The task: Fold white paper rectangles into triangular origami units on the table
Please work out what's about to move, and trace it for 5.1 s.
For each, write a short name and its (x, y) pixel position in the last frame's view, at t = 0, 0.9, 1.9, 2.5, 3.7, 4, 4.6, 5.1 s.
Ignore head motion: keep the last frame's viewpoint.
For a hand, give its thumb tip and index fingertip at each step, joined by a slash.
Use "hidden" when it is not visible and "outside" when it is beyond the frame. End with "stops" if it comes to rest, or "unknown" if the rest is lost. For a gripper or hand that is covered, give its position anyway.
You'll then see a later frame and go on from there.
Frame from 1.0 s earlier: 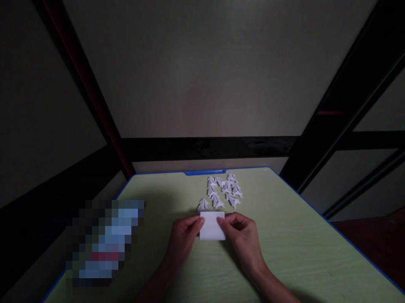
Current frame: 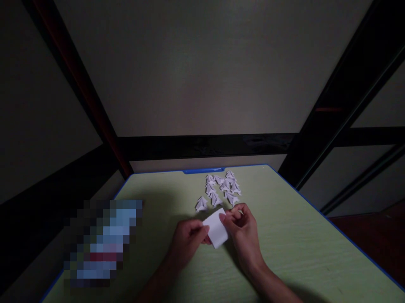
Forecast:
white folding paper sheet: (216, 228) (209, 224) (213, 226) (209, 249) (216, 252) (219, 255) (212, 245) (197, 225)
left hand: (211, 227)/(209, 242) (203, 217)/(201, 235) (209, 226)/(206, 243) (210, 231)/(206, 239) (212, 231)/(205, 245) (212, 235)/(208, 249) (209, 225)/(203, 239) (189, 211)/(188, 223)
right hand: (222, 214)/(233, 216) (212, 222)/(220, 217) (220, 212)/(224, 224) (212, 227)/(219, 239) (213, 229)/(217, 245) (215, 230)/(220, 246) (214, 225)/(219, 238) (215, 226)/(209, 225)

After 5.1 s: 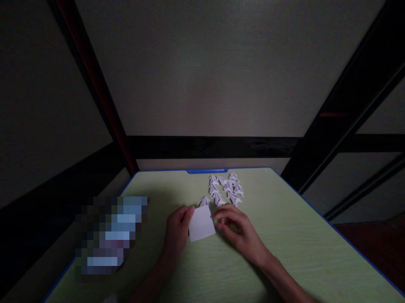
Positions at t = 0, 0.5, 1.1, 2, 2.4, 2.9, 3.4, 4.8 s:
white folding paper sheet: (201, 223) (210, 222) (212, 218) (212, 220) (212, 221) (213, 221) (214, 223) (218, 238)
left hand: (194, 209)/(192, 220) (205, 216)/(206, 228) (210, 219)/(209, 210) (209, 219)/(209, 212) (209, 220)/(209, 212) (210, 220)/(210, 214) (211, 222)/(212, 222) (217, 231)/(212, 241)
right hand: (219, 224)/(214, 223) (218, 221)/(220, 225) (220, 216)/(225, 223) (219, 215)/(225, 219) (215, 219)/(217, 222) (216, 218)/(217, 222) (217, 217)/(218, 223) (214, 219)/(222, 234)

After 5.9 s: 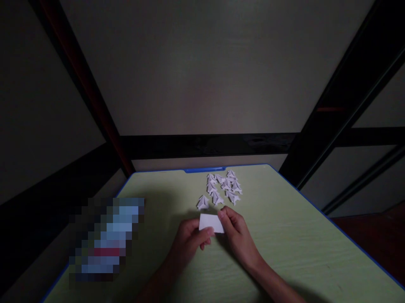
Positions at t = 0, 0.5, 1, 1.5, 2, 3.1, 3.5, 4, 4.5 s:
white folding paper sheet: (211, 223) (212, 247) (223, 229) (215, 222) (205, 238) (214, 226) (210, 221) (212, 231) (212, 232)
left hand: (213, 228)/(212, 237) (214, 231)/(214, 244) (209, 229)/(209, 243) (208, 218)/(208, 226) (206, 219)/(201, 231) (213, 224)/(208, 234) (207, 216)/(207, 228) (219, 235)/(209, 240) (217, 230)/(214, 237)
right hand: (219, 212)/(221, 226) (211, 226)/(220, 241) (225, 207)/(230, 221) (222, 206)/(223, 221) (207, 226)/(208, 238) (218, 210)/(221, 208) (209, 218)/(212, 230) (215, 214)/(214, 238) (211, 220)/(215, 237)

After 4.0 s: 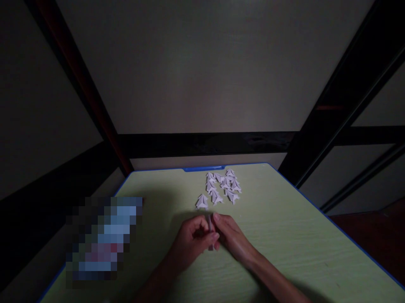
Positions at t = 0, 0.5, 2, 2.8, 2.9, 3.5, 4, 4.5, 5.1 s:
white folding paper sheet: (211, 231) (211, 231) (209, 219) (206, 222) (204, 221) (207, 231) (206, 220) (202, 224) (201, 225)
left hand: (218, 234)/(208, 239) (216, 229)/(212, 237) (208, 219)/(207, 220) (211, 224)/(211, 220) (209, 223)/(207, 219) (208, 220)/(209, 228) (202, 214)/(201, 227) (201, 214)/(202, 221) (201, 213)/(203, 218)
right hand: (214, 213)/(213, 238) (210, 219)/(214, 237) (215, 210)/(218, 223) (215, 210)/(215, 218) (211, 214)/(214, 218) (211, 215)/(218, 226) (213, 214)/(209, 213) (212, 223)/(201, 215) (208, 231)/(202, 229)

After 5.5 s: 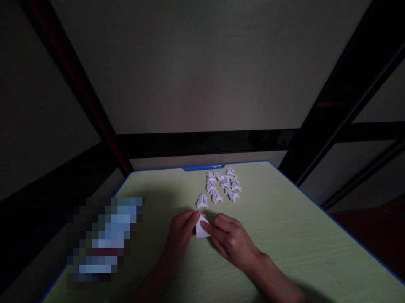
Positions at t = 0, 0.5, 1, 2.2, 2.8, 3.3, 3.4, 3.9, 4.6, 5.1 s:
white folding paper sheet: (202, 227) (202, 233) (208, 243) (208, 220) (207, 220) (208, 222) (208, 223) (216, 233) (206, 216) (203, 213)
left hand: (203, 213)/(205, 219) (204, 217)/(204, 228) (212, 227)/(209, 240) (205, 217)/(201, 216) (205, 216)/(202, 215) (205, 217)/(203, 218) (205, 219)/(203, 220) (216, 230)/(214, 234) (207, 217)/(206, 221) (202, 215)/(203, 217)
right hand: (208, 233)/(202, 230) (209, 228)/(203, 223) (209, 222)/(211, 227) (210, 215)/(213, 222) (210, 215)/(215, 223) (210, 214)/(214, 220) (213, 211)/(215, 218) (214, 212)/(221, 224) (209, 218)/(212, 230) (208, 218)/(211, 234)

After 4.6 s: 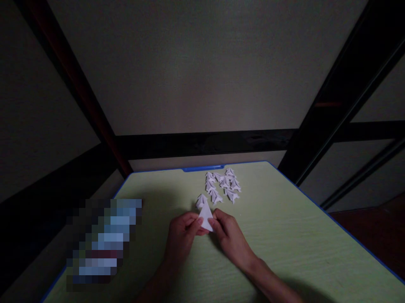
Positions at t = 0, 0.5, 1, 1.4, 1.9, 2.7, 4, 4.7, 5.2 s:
white folding paper sheet: (206, 216) (203, 213) (199, 225) (201, 232) (203, 225) (206, 234) (204, 225) (209, 225) (207, 222)
left hand: (206, 218)/(205, 222) (202, 215)/(202, 218) (201, 215)/(197, 223) (204, 219)/(201, 230) (206, 217)/(209, 232) (211, 221)/(209, 234) (201, 221)/(204, 231) (209, 224)/(208, 236) (205, 218)/(207, 231)
right hand: (209, 218)/(212, 231) (208, 219)/(211, 234) (208, 222)/(208, 234) (205, 232)/(201, 231) (208, 222)/(212, 232) (206, 223)/(213, 237) (204, 221)/(212, 232) (211, 217)/(216, 231) (208, 217)/(211, 227)

